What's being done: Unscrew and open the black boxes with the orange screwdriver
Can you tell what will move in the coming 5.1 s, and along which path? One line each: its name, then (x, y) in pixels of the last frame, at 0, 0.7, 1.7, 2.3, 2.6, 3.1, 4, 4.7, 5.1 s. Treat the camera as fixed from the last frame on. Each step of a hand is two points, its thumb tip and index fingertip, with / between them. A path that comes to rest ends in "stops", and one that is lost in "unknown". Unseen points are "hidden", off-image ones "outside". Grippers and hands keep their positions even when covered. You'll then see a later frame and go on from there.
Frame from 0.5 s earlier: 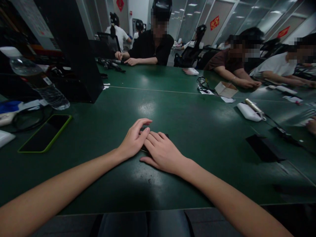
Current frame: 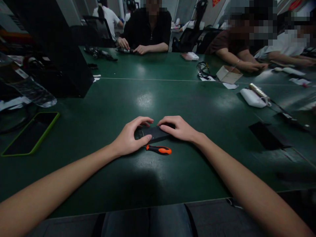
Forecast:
small black box: (153, 134) (154, 136) (152, 124) (155, 124) (155, 124) (154, 126) (152, 126) (149, 128) (148, 127)
left hand: (151, 136)/(153, 122) (150, 131)/(153, 126) (149, 128)/(147, 114) (146, 122)/(147, 112) (143, 120)/(148, 112) (141, 116)/(146, 113) (147, 123)/(146, 117) (147, 118)/(147, 122) (146, 117)/(145, 123)
right hand: (160, 128)/(158, 128) (155, 145)/(152, 134) (154, 133)/(153, 116) (157, 129)/(154, 118) (158, 129)/(154, 118) (158, 128)/(152, 119) (155, 129)/(150, 120) (153, 126)/(146, 122) (154, 121)/(145, 123)

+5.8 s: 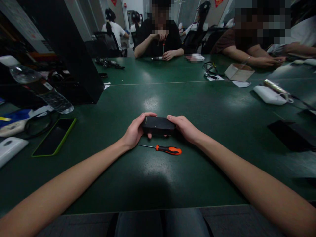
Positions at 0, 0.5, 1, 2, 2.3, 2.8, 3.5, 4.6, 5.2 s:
small black box: (159, 125) (159, 126) (154, 124) (151, 124) (151, 123) (151, 123) (150, 118) (150, 120) (147, 116)
orange and black screwdriver: (162, 149) (162, 149) (162, 149) (162, 149) (162, 149) (162, 149) (162, 149) (160, 178) (182, 131)
left hand: (148, 115)/(156, 116) (149, 117)/(156, 119) (156, 123)/(152, 115) (154, 119)/(147, 117) (153, 119)/(147, 117) (155, 120)/(147, 116) (163, 126)/(157, 117) (151, 125)/(160, 126) (158, 126)/(151, 119)
right hand: (165, 116)/(164, 131) (165, 116)/(164, 129) (164, 124)/(157, 116) (157, 129)/(153, 116) (157, 128)/(153, 116) (158, 125)/(154, 116) (158, 123)/(154, 113) (174, 193)/(148, 145) (185, 122)/(184, 126)

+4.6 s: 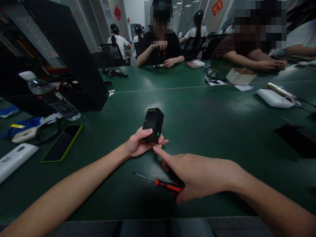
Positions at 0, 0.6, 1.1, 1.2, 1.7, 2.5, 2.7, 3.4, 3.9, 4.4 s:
small black box: (153, 126) (150, 122) (149, 121) (150, 121) (144, 119) (143, 117) (149, 121) (146, 117) (143, 115) (143, 116)
orange and black screwdriver: (163, 184) (184, 138) (186, 130) (185, 130) (175, 129) (174, 130) (179, 134) (177, 125) (173, 123) (172, 125)
left hand: (154, 131)/(163, 132) (161, 132)/(154, 124) (161, 131)/(153, 124) (160, 131)/(153, 124) (155, 127)/(146, 121) (153, 125)/(145, 117) (156, 131)/(149, 116) (155, 127)/(147, 118) (153, 124)/(144, 117) (153, 124)/(144, 117)
right hand: (179, 201)/(152, 151) (187, 129)/(186, 132) (197, 132)/(194, 125) (197, 132)/(194, 125) (181, 130)/(180, 127) (173, 133)/(178, 118) (176, 134)/(184, 123) (177, 129)/(180, 122) (175, 132)/(174, 129) (176, 132)/(179, 116)

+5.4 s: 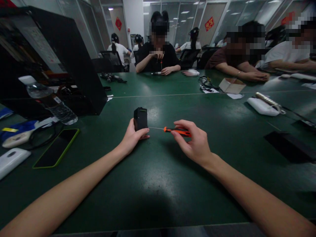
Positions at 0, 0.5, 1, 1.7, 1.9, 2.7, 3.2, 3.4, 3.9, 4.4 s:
small black box: (141, 121) (143, 122) (146, 124) stops
left hand: (150, 129)/(142, 122) (152, 131)/(144, 122) (154, 134)/(147, 120) (154, 134)/(147, 122) (154, 134)/(146, 123) (154, 134)/(147, 122) (153, 134)/(146, 122) (153, 133)/(146, 122) (153, 133)/(146, 124) (154, 135)/(147, 126)
right hand: (173, 133)/(174, 125) (174, 135)/(175, 124) (177, 135)/(180, 131) (175, 135)/(176, 128) (174, 138)/(175, 128) (175, 139)/(177, 128) (175, 135)/(184, 117) (173, 140)/(181, 122) (176, 130)/(177, 118) (174, 139)/(177, 127)

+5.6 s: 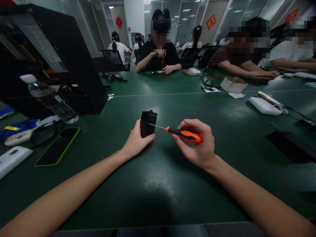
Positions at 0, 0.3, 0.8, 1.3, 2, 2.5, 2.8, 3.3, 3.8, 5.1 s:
small black box: (148, 125) (147, 124) (156, 134) (158, 140) (159, 145) stops
orange and black screwdriver: (174, 132) (171, 127) (172, 131) (171, 132) (170, 135) (170, 136) (169, 137) (168, 136) (169, 133) (169, 133)
left hand: (155, 135)/(149, 124) (151, 126)/(150, 125) (156, 132)/(162, 129) (159, 141)/(159, 125) (157, 157)/(166, 137) (159, 156)/(166, 139) (159, 155)/(167, 140) (159, 155)/(167, 140) (158, 148)/(164, 137) (161, 147)/(163, 137)
right hand: (175, 137)/(183, 123) (173, 132)/(175, 128) (167, 134)/(167, 134) (166, 134)/(166, 136) (165, 137)/(163, 137) (164, 145)/(163, 138) (163, 145)/(160, 135) (163, 145)/(158, 133) (164, 139)/(161, 132) (164, 139)/(162, 133)

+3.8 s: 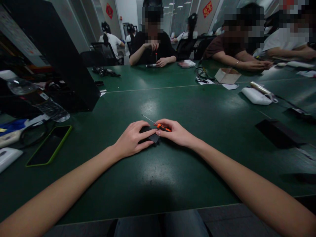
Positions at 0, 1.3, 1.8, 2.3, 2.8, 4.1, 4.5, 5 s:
small black box: (150, 136) (150, 137) (152, 138) (152, 137) (148, 136) (151, 125) stops
orange and black screwdriver: (161, 127) (161, 128) (161, 127) (161, 127) (162, 125) (160, 100) (154, 102) (152, 105)
left hand: (151, 142)/(157, 131) (153, 142)/(155, 131) (152, 142)/(156, 131) (152, 141)/(157, 134) (161, 152)/(161, 135) (165, 136)/(163, 120) stops
right hand: (156, 133)/(153, 126) (156, 133)/(154, 128) (156, 133)/(154, 128) (156, 133)/(154, 128) (156, 129)/(154, 126) (153, 100)/(155, 84) (153, 101)/(146, 86) (151, 103)/(143, 89)

